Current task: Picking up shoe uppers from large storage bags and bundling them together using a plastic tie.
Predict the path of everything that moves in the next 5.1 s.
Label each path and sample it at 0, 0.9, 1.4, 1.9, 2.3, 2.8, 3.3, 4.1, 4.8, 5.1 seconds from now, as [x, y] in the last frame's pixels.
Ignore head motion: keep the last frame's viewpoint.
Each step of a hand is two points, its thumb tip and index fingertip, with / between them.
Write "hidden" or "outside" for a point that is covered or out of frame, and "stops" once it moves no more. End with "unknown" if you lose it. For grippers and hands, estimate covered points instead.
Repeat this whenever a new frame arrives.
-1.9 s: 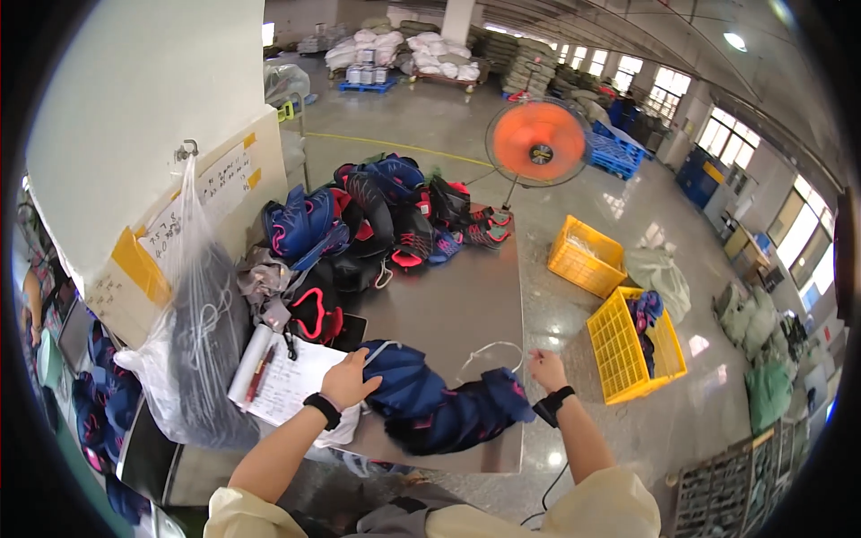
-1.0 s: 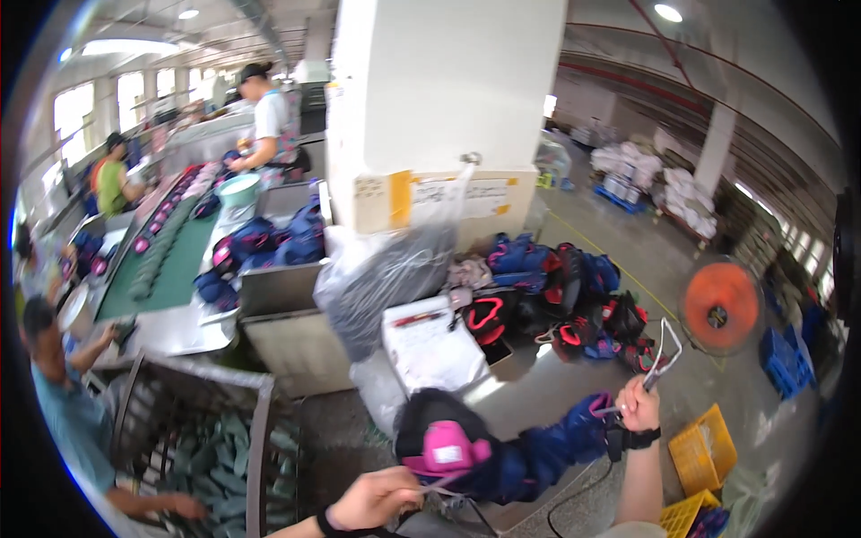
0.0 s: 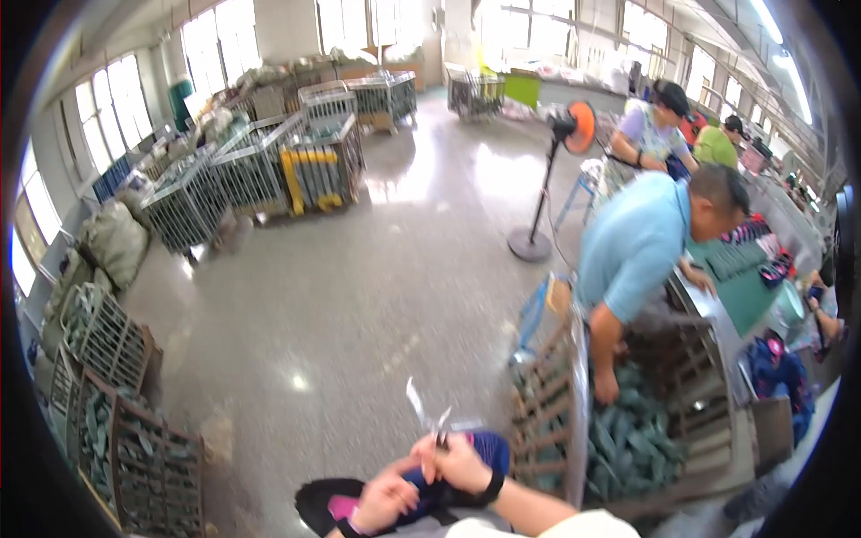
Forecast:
strung bundle of navy and pink shoe uppers: [424, 487] [379, 221] [421, 193] [433, 165] [483, 143] [514, 137] [565, 143] [675, 121] [672, 142] [674, 143]
white tie string: [428, 414] [395, 202] [457, 178] [456, 157] [462, 124] [534, 135] [575, 140] [663, 117] [650, 134] [617, 126]
left hand: [409, 488]/[411, 496] [402, 220]/[404, 229] [381, 212]/[378, 217] [422, 182]/[419, 185] [471, 140]/[467, 143] [496, 140]/[493, 142] [549, 141]/[549, 143] [675, 125]/[675, 127] [646, 133]/[653, 133] [655, 148]/[665, 149]
right hand: [426, 447]/[419, 454] [407, 222]/[410, 227] [460, 176]/[461, 181] [460, 146]/[464, 151] [509, 153]/[512, 160] [535, 138]/[536, 143] [574, 137]/[573, 143] [662, 128]/[662, 130] [641, 136]/[639, 138] [595, 114]/[593, 115]

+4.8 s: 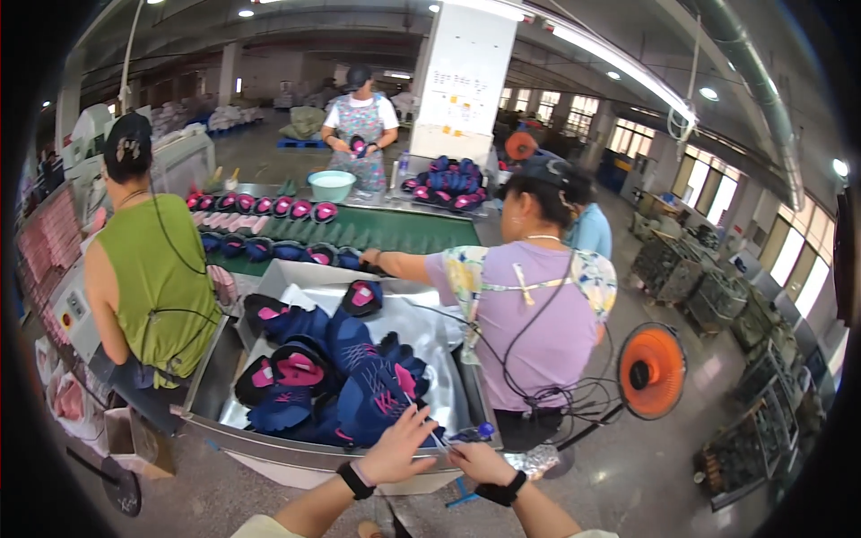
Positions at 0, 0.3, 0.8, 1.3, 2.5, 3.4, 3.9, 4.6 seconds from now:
white tie string: [433, 433] [530, 494] outside [686, 494] hidden hidden hidden [636, 254]
left hand: [429, 456]/[431, 419] [423, 409]/[409, 377] outside [686, 470]/[688, 477] [678, 381]/[675, 382] [697, 312]/[695, 316] [666, 276]/[667, 278] [639, 252]/[637, 250]
right hand: [454, 456]/[455, 458] [594, 534]/outside outside outside [703, 401]/[701, 404] [695, 326]/[693, 326] [676, 277]/[676, 282] [635, 255]/[633, 258]

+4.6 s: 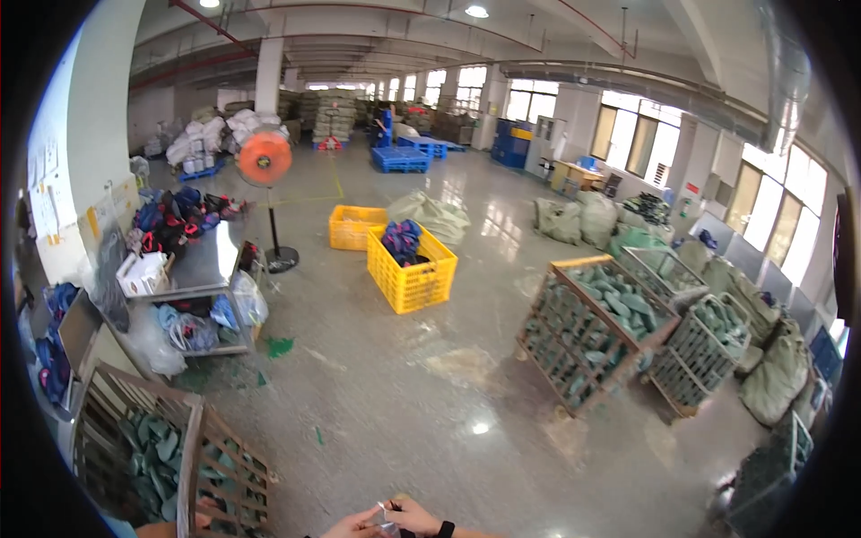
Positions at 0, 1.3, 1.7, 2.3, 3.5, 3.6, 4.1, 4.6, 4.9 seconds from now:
nested bundle of navy and pink shoe uppers: [401, 239] [401, 239] [401, 239] [402, 235] [275, 177] [248, 175] [202, 240] [197, 241] [199, 234]
white tie string: [382, 515] [361, 284] hidden hidden hidden hidden hidden hidden hidden
left hand: [379, 528]/[382, 503] [355, 267]/[354, 269] [332, 284]/[335, 288] [340, 293]/[343, 300] [305, 286]/[305, 291] [294, 286]/[293, 291] [265, 271]/[262, 279] [218, 244]/[213, 256] [224, 259]/[222, 260]
right hand: [382, 513]/[382, 512] [364, 302]/[367, 305] [364, 277]/[367, 281] [395, 251]/[400, 249] [286, 132]/[284, 132] [269, 122]/[267, 122] [243, 223]/[238, 223] [240, 233]/[232, 236] [237, 227]/[234, 231]

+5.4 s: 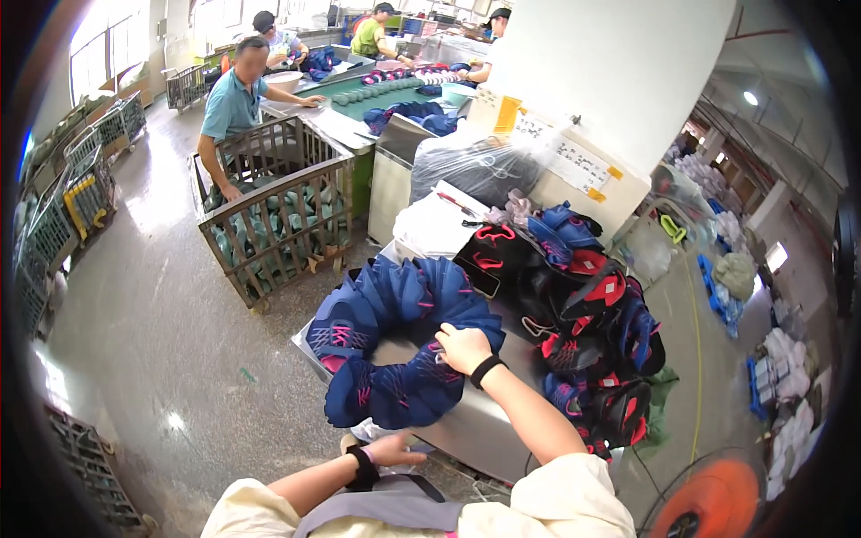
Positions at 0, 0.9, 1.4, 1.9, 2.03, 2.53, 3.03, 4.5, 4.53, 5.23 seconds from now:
nested bundle of navy and pink shoe uppers: [406, 316] [473, 321] [474, 325] [469, 320] [467, 316] [470, 322] [467, 322] [474, 316] [474, 317] [469, 323]
white tie string: hidden hidden [456, 390] [441, 396] [437, 398] [422, 404] hidden [441, 413] [441, 413] [439, 436]
left hand: [421, 455]/[409, 442] [421, 425]/[428, 412] [422, 380]/[449, 370] [439, 412]/[440, 404] [431, 410]/[432, 407] [400, 399]/[403, 400] [431, 409]/[427, 404] [428, 413]/[422, 419] [427, 413]/[421, 420] [418, 412]/[423, 409]
right hand: [444, 352]/[443, 341] [476, 441]/[475, 420] [469, 416]/[481, 394] [468, 423]/[478, 411] [454, 432]/[455, 420] [457, 431]/[469, 404] [439, 434]/[437, 429] [452, 415]/[447, 416] [447, 415]/[444, 419] [455, 478]/[462, 482]

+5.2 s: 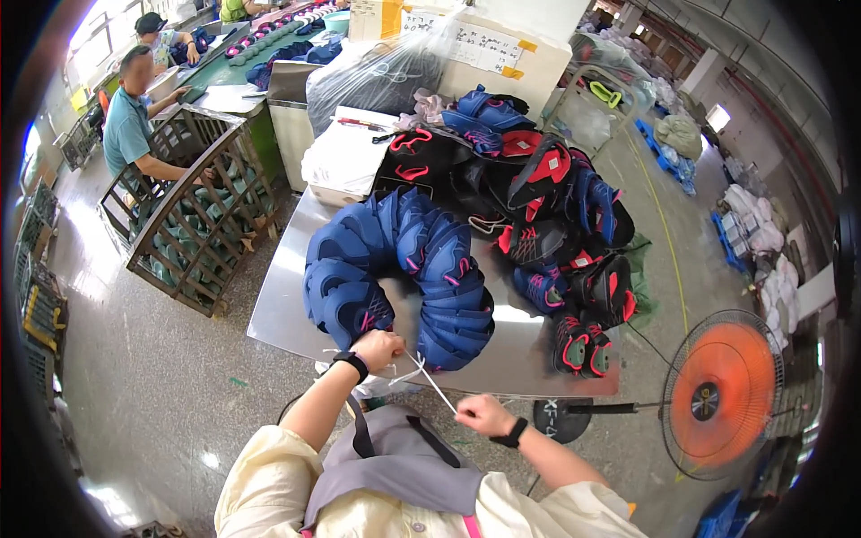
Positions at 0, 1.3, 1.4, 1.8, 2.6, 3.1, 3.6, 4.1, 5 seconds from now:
nested bundle of navy and pink shoe uppers: [401, 249] [408, 247] [411, 247] [412, 245] [410, 243] [399, 234] [482, 276] [501, 274] [504, 275]
white tie string: [425, 374] [371, 359] [381, 362] [393, 370] [436, 388] [419, 371] [399, 351] stops
left hand: [394, 357]/[397, 352] [368, 389]/[371, 387] [382, 405]/[388, 402] [407, 417]/[417, 412] [374, 346]/[390, 325] [390, 261]/[398, 242] [407, 229]/[411, 222] [415, 279]/[408, 279] [452, 309]/[436, 269]
right hand: [458, 414]/[467, 415] [471, 356]/[476, 359] [478, 357]/[485, 362] [409, 370]/[410, 374] [487, 441]/[489, 439] [424, 259]/[416, 223] [489, 273]/[486, 245] [441, 305]/[439, 264] [528, 321]/[543, 307]

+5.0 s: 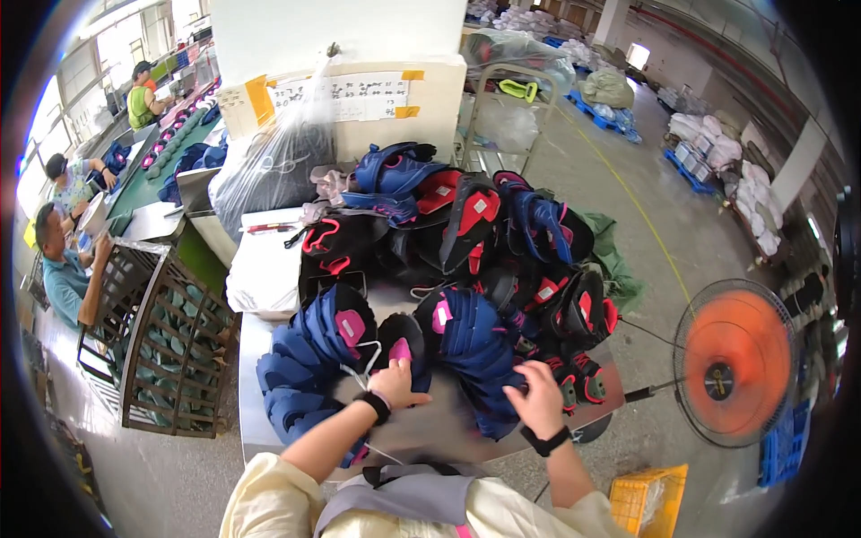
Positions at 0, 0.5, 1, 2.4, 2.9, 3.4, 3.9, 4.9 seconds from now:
nested bundle of navy and pink shoe uppers: [468, 350] [481, 341] [480, 343] [117, 384] [112, 280] [142, 161] [193, 111] [188, 120]
white tie string: [363, 366] hidden hidden hidden hidden hidden hidden [193, 156]
left hand: [425, 399]/[398, 361] [432, 319]/[403, 309] [451, 324]/[420, 334] [135, 407]/[150, 406] [124, 301]/[130, 298] [146, 178]/[162, 168] [195, 117]/[200, 117] [192, 169]/[189, 172]
right hand: [507, 392]/[519, 372] [536, 400]/[521, 402] [508, 415]/[507, 395] [172, 428]/[154, 392] [149, 337]/[146, 300] [168, 215]/[163, 190] [195, 131]/[215, 110] [192, 244]/[193, 250]

